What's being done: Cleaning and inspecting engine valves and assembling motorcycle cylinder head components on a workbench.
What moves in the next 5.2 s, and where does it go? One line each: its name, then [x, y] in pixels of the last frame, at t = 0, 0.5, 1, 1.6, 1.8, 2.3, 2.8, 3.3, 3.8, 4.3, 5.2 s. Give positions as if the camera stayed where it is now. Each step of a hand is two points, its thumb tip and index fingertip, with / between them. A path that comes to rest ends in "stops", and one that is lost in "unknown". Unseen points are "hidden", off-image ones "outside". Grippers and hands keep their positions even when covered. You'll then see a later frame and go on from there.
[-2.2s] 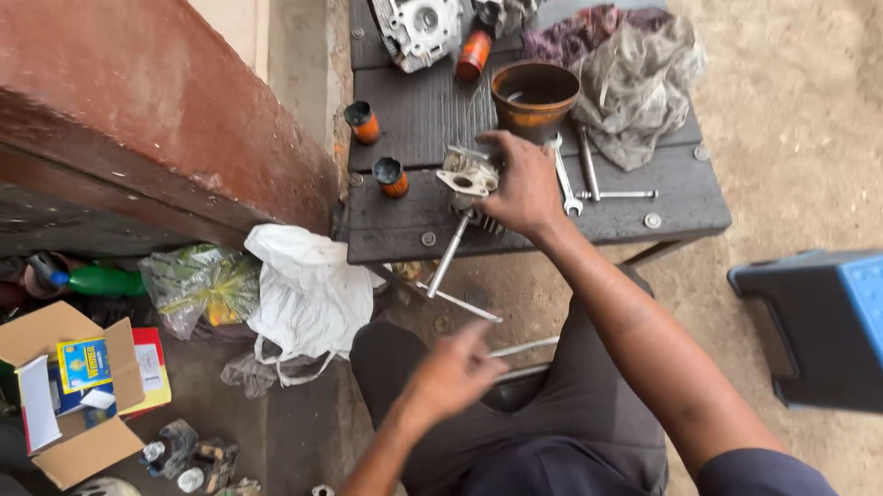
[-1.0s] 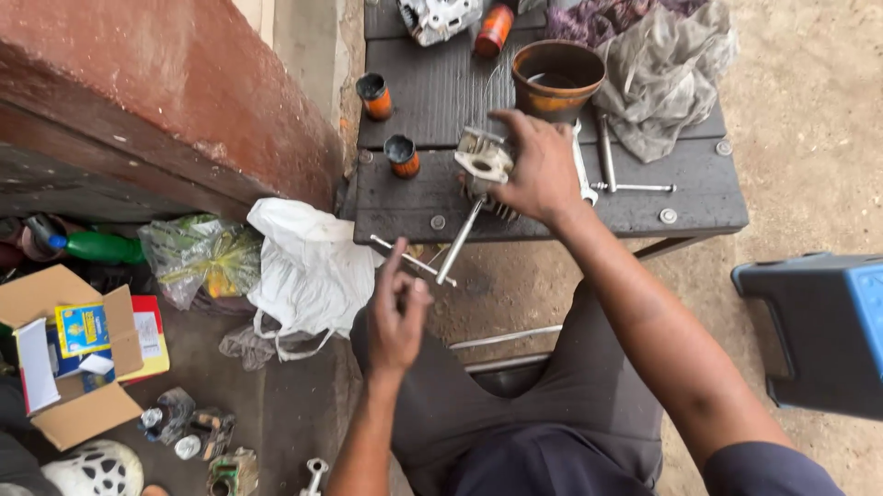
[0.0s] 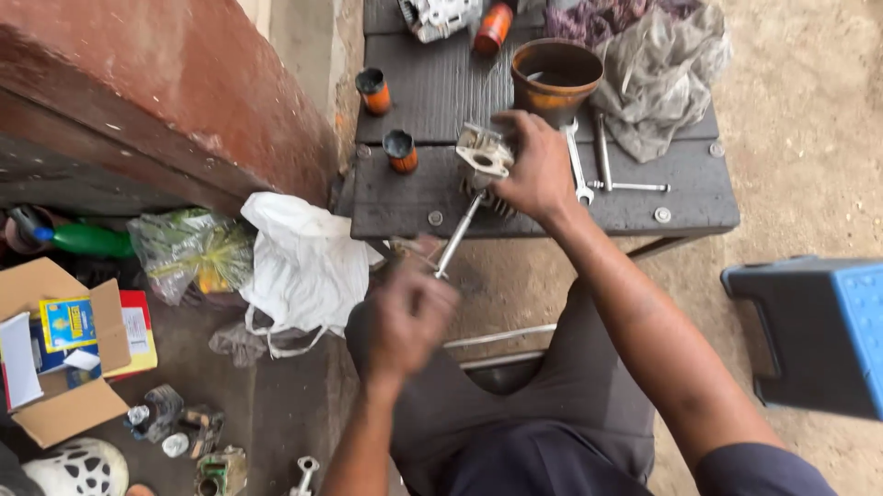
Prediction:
left hand: [448, 294]/[446, 287] [446, 294]/[430, 262] [471, 309]/[464, 281] [469, 320]/[467, 298] [440, 284]/[444, 261] [480, 318]/[477, 278] [435, 288]/[429, 248] [463, 318]/[452, 283] [436, 290]/[418, 246] [469, 315]/[466, 274] [441, 289]/[434, 261]

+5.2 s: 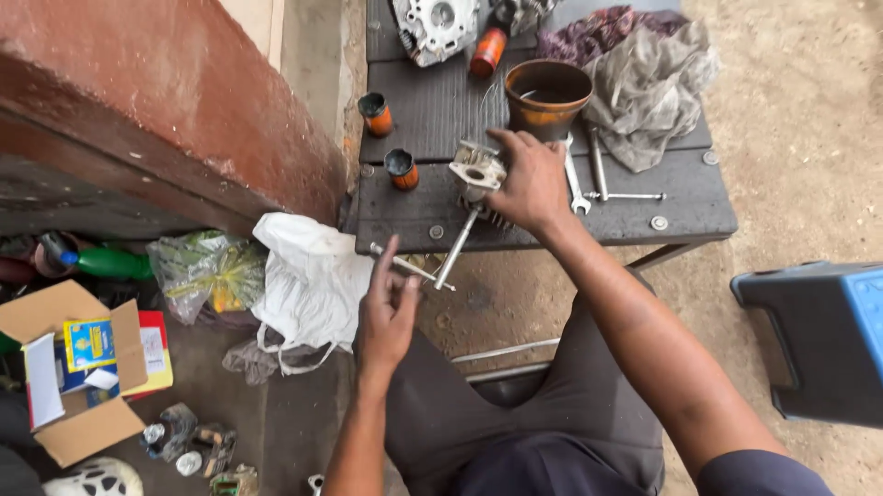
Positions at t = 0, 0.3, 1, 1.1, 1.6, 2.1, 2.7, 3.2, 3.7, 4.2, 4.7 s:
finned cylinder head with intake pipe: [480, 179] [480, 184] [483, 181] [483, 178] [482, 179] [479, 179] [480, 199] [482, 195] stops
T-handle socket wrench: [455, 251] [458, 254] [456, 254] [455, 251] [454, 249] [457, 256] [464, 292] [469, 285] stops
left hand: [441, 299]/[433, 272] [457, 312]/[453, 280] [445, 302]/[440, 273] [462, 317]/[455, 274] [465, 318]/[466, 294] [460, 276]/[456, 262] [453, 297]/[473, 298] [452, 279]/[486, 296] [468, 297]/[479, 298] [458, 287]/[484, 301] [482, 283]/[482, 285]
right hand: [483, 189]/[493, 128] [483, 190]/[491, 133] [482, 190]/[493, 132] [482, 189]/[493, 133] [478, 183]/[492, 137] [461, 193]/[496, 134] [466, 214]/[488, 147] [472, 213]/[488, 148] [474, 209]/[489, 147] stops

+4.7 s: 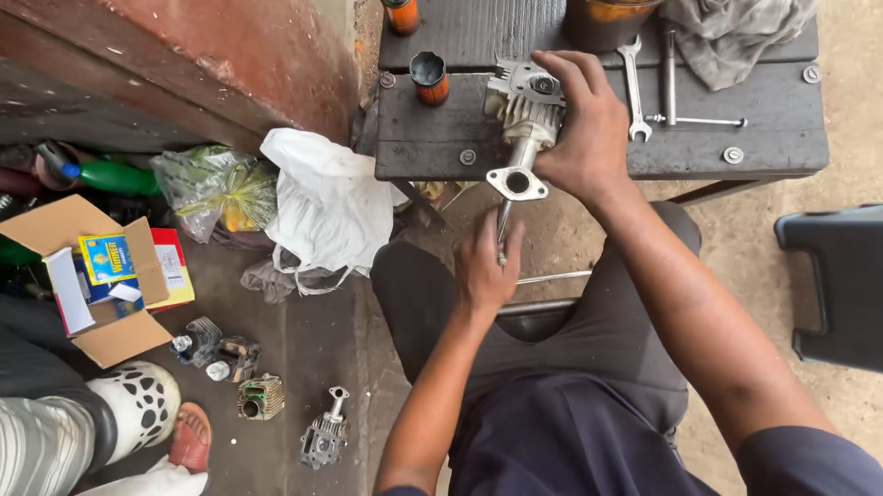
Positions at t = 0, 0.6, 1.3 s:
finned cylinder head with intake pipe: [527, 110] [532, 115] [537, 92]
T-handle socket wrench: [502, 227] [504, 215] [507, 181]
left hand: [515, 224]/[512, 226] [489, 226]/[516, 235] [503, 259]/[474, 208]
right hand: [520, 134]/[539, 54] [517, 123]/[544, 45] [513, 99]/[552, 29]

